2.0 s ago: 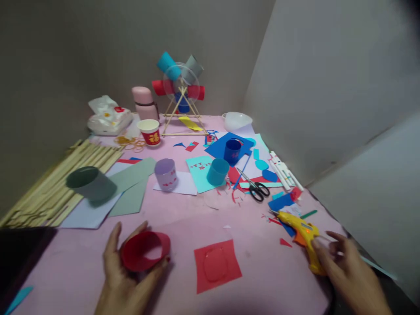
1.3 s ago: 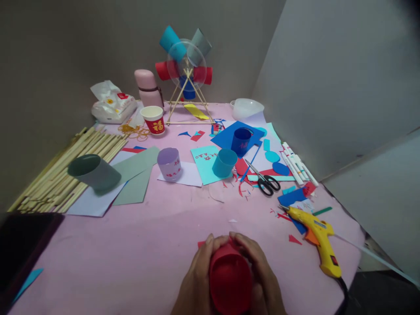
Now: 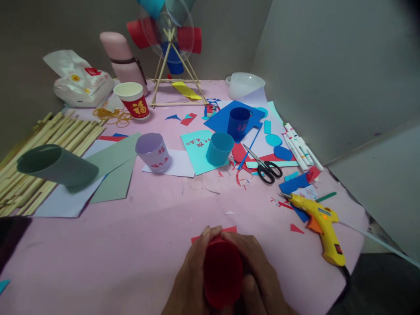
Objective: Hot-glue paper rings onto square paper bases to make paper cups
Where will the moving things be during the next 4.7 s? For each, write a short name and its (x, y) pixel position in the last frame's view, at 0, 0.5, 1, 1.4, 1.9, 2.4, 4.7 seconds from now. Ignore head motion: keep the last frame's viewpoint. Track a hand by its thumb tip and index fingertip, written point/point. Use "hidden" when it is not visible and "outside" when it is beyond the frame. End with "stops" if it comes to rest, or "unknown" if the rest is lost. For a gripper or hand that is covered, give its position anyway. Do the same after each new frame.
red paper ring: (223, 271) (224, 270) (224, 271) (223, 270) (224, 270) (225, 271) (228, 257)
right hand: (244, 285)/(227, 241) (244, 283)/(226, 241) (241, 282)/(226, 240) (238, 281)/(226, 239) (237, 276)/(227, 240) (237, 276)/(225, 239) (313, 310)/(288, 238)

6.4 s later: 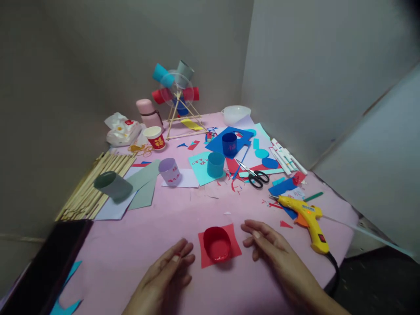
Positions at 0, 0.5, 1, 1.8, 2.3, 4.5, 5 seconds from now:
red paper ring: (217, 244) (217, 244) (217, 244) (216, 229) (191, 218) (166, 150) (166, 150)
red paper square: (220, 246) (220, 246) (221, 247) (211, 236) (194, 225) (169, 156) (169, 156)
left hand: (179, 250)/(186, 242) (191, 248)/(197, 239) (193, 240)/(201, 241) (194, 222)/(197, 230) (176, 211)/(182, 220) (153, 145)/(154, 147) (157, 183)/(154, 174)
right hand: (252, 229)/(244, 225) (238, 230)/(236, 223) (229, 229)/(232, 231) (218, 217)/(225, 219) (198, 207)/(204, 220) unknown

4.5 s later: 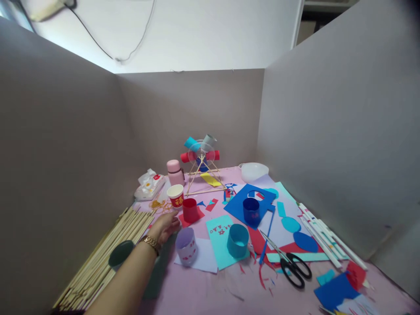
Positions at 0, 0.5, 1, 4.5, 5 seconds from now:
black-handled scissors: (289, 262) (287, 257) (290, 261) hidden outside
gray-green paper ring with attached sheet: (122, 256) (122, 256) (122, 256) (120, 271) (162, 312)
left hand: (180, 205)/(180, 206) (183, 270)/(181, 253) unknown

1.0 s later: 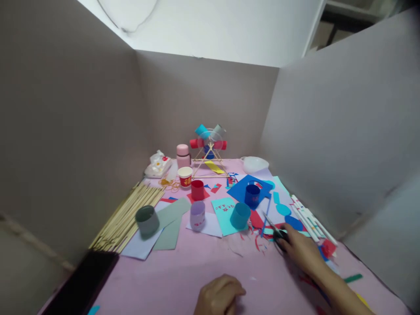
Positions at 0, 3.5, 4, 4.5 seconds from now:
black-handled scissors: (278, 234) hidden (262, 270) (274, 290)
gray-green paper ring with attached sheet: (154, 220) (145, 223) (187, 251) (246, 290)

